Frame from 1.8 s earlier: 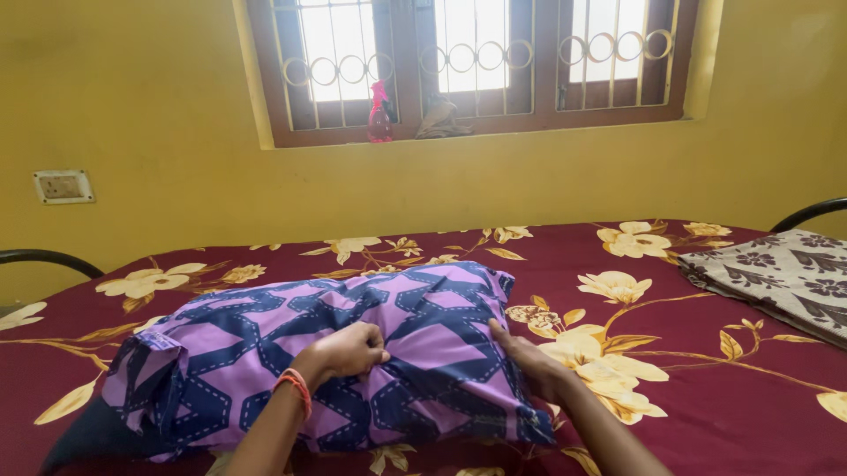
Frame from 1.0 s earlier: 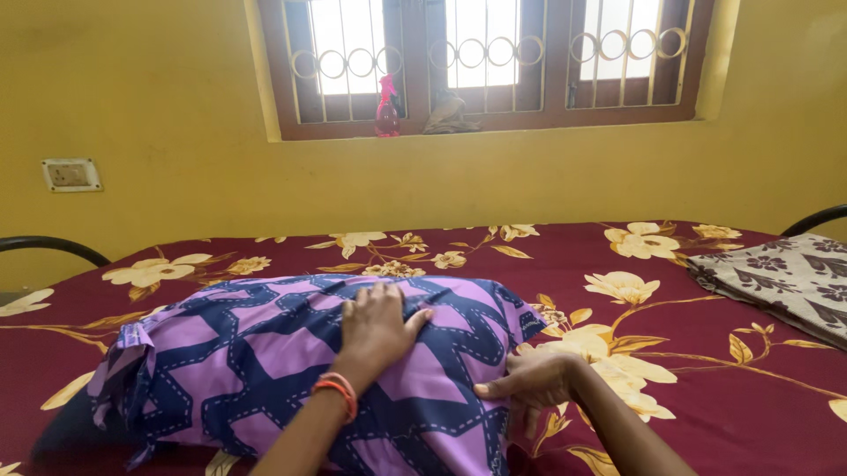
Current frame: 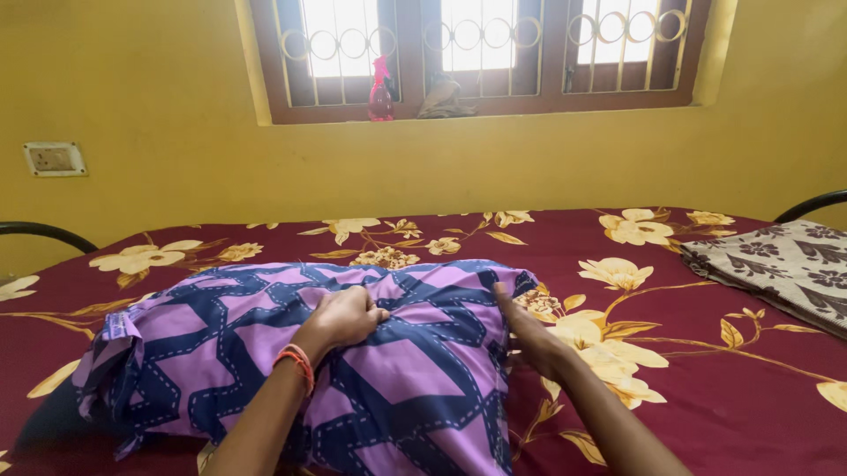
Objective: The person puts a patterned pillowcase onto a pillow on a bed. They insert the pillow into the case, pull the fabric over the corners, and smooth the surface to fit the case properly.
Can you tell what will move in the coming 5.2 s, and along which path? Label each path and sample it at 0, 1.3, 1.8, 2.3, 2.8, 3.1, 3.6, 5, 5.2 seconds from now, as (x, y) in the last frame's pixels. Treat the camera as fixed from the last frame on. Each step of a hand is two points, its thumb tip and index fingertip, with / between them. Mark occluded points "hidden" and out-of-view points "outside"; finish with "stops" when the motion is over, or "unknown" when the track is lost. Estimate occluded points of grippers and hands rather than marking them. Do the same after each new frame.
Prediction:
left hand: (388, 314)/(361, 328) (309, 282)/(310, 288) (306, 289)/(310, 292) (335, 284)/(325, 295) (436, 285)/(439, 287) (458, 334)/(450, 314) (402, 314)/(398, 293) (422, 317)/(398, 291) (422, 313)/(402, 288)
right hand: (499, 290)/(494, 313) (429, 291)/(471, 256) (435, 281)/(470, 246) (403, 319)/(427, 278) (368, 380)/(364, 349) (352, 416)/(338, 368) (444, 281)/(438, 285) (436, 280)/(475, 265) (440, 287)/(461, 269)

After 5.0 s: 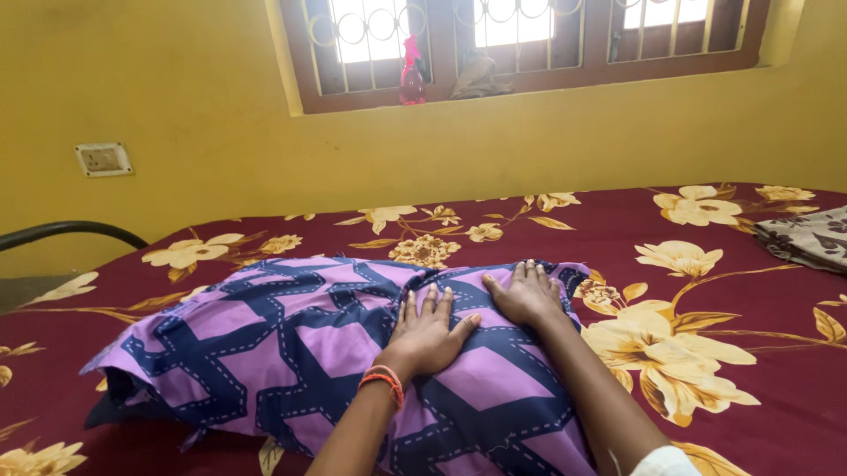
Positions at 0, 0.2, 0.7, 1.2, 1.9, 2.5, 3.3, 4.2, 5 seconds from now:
pillow in purple and navy patterned pillowcase: (347, 364) (348, 364) (346, 362) (356, 360) (398, 262) (428, 248) (423, 250) (421, 273) (412, 262)
left hand: (478, 318)/(446, 289) (478, 314)/(451, 286) (410, 260)/(389, 255) (340, 297)/(334, 291) (300, 219)/(310, 225) (358, 213)/(352, 229) (437, 208)/(409, 169) (439, 208)/(432, 177) (399, 208)/(384, 200)
right hand: (484, 275)/(525, 257) (489, 282)/(510, 263) (507, 276)/(556, 285) (513, 328)/(519, 332) (542, 228)/(558, 186) (571, 250)/(574, 206) (556, 149)/(620, 84) (450, 204)/(459, 204) (508, 180)/(594, 126)

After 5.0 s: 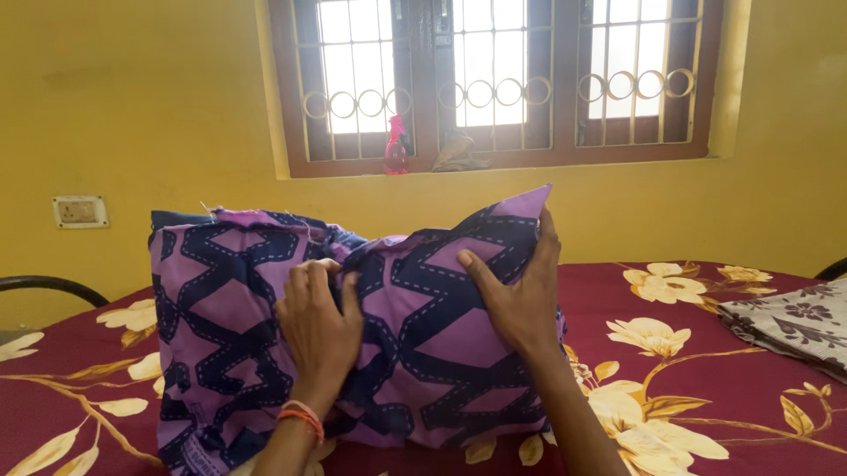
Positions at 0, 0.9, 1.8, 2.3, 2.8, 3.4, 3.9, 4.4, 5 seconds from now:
pillow in purple and navy patterned pillowcase: (360, 337) (369, 343) (370, 343) (372, 337) (368, 339) (366, 346) (365, 341) (368, 348) (374, 355)
left hand: (353, 276)/(338, 268) (414, 312)/(402, 329) (381, 331)/(375, 345) (361, 289)/(341, 297) (312, 297)/(305, 306) (287, 309)/(293, 324) (307, 284)/(321, 313) (349, 307)/(342, 329) (360, 291)/(358, 250)
right hand: (464, 256)/(551, 207) (581, 242)/(574, 243) (445, 301)/(483, 250) (478, 279)/(490, 255) (484, 274)/(517, 240) (410, 301)/(401, 249) (395, 322)/(384, 272) (382, 309)/(406, 256) (387, 354)/(440, 294)

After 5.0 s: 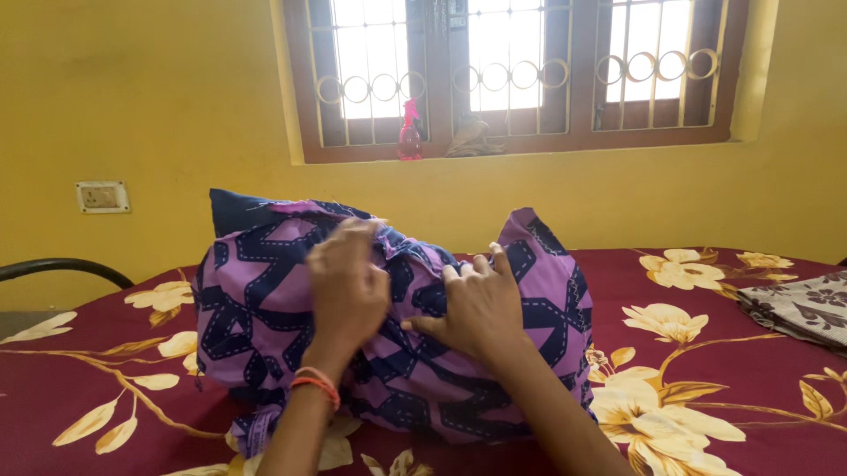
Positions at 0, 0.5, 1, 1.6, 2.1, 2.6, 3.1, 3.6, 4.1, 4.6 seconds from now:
pillow in purple and navy patterned pillowcase: (390, 331) (381, 348) (393, 354) (379, 358) (497, 361) (519, 398) (513, 390) (508, 396) (505, 402) (519, 401)
left hand: (377, 268)/(376, 228) (390, 332)/(399, 272) (315, 299)/(327, 247) (249, 311)/(253, 264) (369, 373)/(398, 347) outside/(446, 439) (483, 471)/(501, 462) outside/(431, 456) (508, 444)/(496, 374) (415, 392)/(398, 345)
right hand: (403, 330)/(454, 273) (409, 418)/(449, 302) (487, 439)/(471, 281) (507, 365)/(499, 300) (621, 353)/(609, 330) outside/(614, 407) (609, 347)/(637, 324) (615, 361)/(634, 340) (562, 353)/(573, 322) (444, 427)/(458, 368)

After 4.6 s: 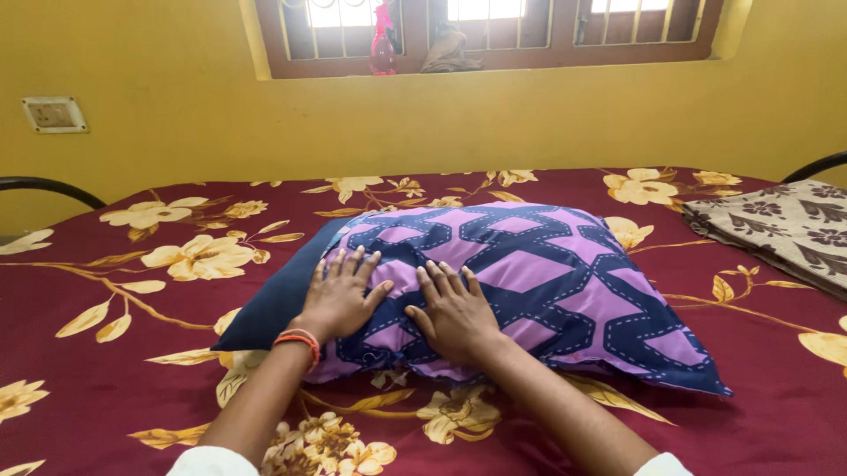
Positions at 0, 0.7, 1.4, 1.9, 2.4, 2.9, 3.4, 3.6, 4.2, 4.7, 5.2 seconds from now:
left hand: (388, 286)/(374, 252) (367, 315)/(344, 269) (327, 283)/(293, 297) (298, 282)/(288, 293) (287, 288)/(288, 300) (286, 265)/(300, 274) (294, 303)/(281, 315) (320, 308)/(294, 342) (329, 320)/(313, 325) (302, 271)/(289, 275) (290, 261)/(278, 271)
right hand: (410, 309)/(424, 266) (418, 305)/(427, 264) (476, 266)/(489, 240) (464, 267)/(472, 249) (451, 274)/(450, 255) (466, 255)/(470, 238) (448, 265)/(450, 253) (423, 292)/(421, 269) (420, 289)/(423, 261) (413, 300)/(414, 260) (425, 273)/(430, 247)

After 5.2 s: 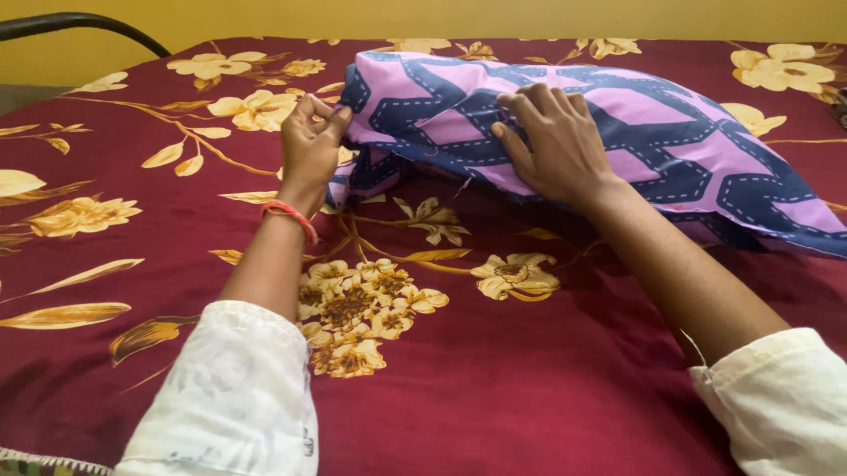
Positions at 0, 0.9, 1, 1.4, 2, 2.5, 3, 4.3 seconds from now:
pillow in purple and navy patterned pillowcase: (566, 143) (560, 153) (560, 155) (563, 155) (561, 154) (559, 154) (556, 157) (552, 158)
left hand: (349, 110)/(337, 120) (374, 130)/(340, 140) (382, 133)/(350, 129) (359, 130)/(347, 141) (347, 132)/(334, 120) (555, 217)/(557, 157) (446, 152)/(420, 122) (457, 151)/(431, 118)
right hand: (497, 128)/(506, 100) (505, 145)/(506, 130) (505, 144)/(508, 129) (504, 144)/(506, 132) (517, 134)/(527, 123) (654, 108)/(677, 99) (483, 155)/(496, 125) (496, 145)/(508, 115)

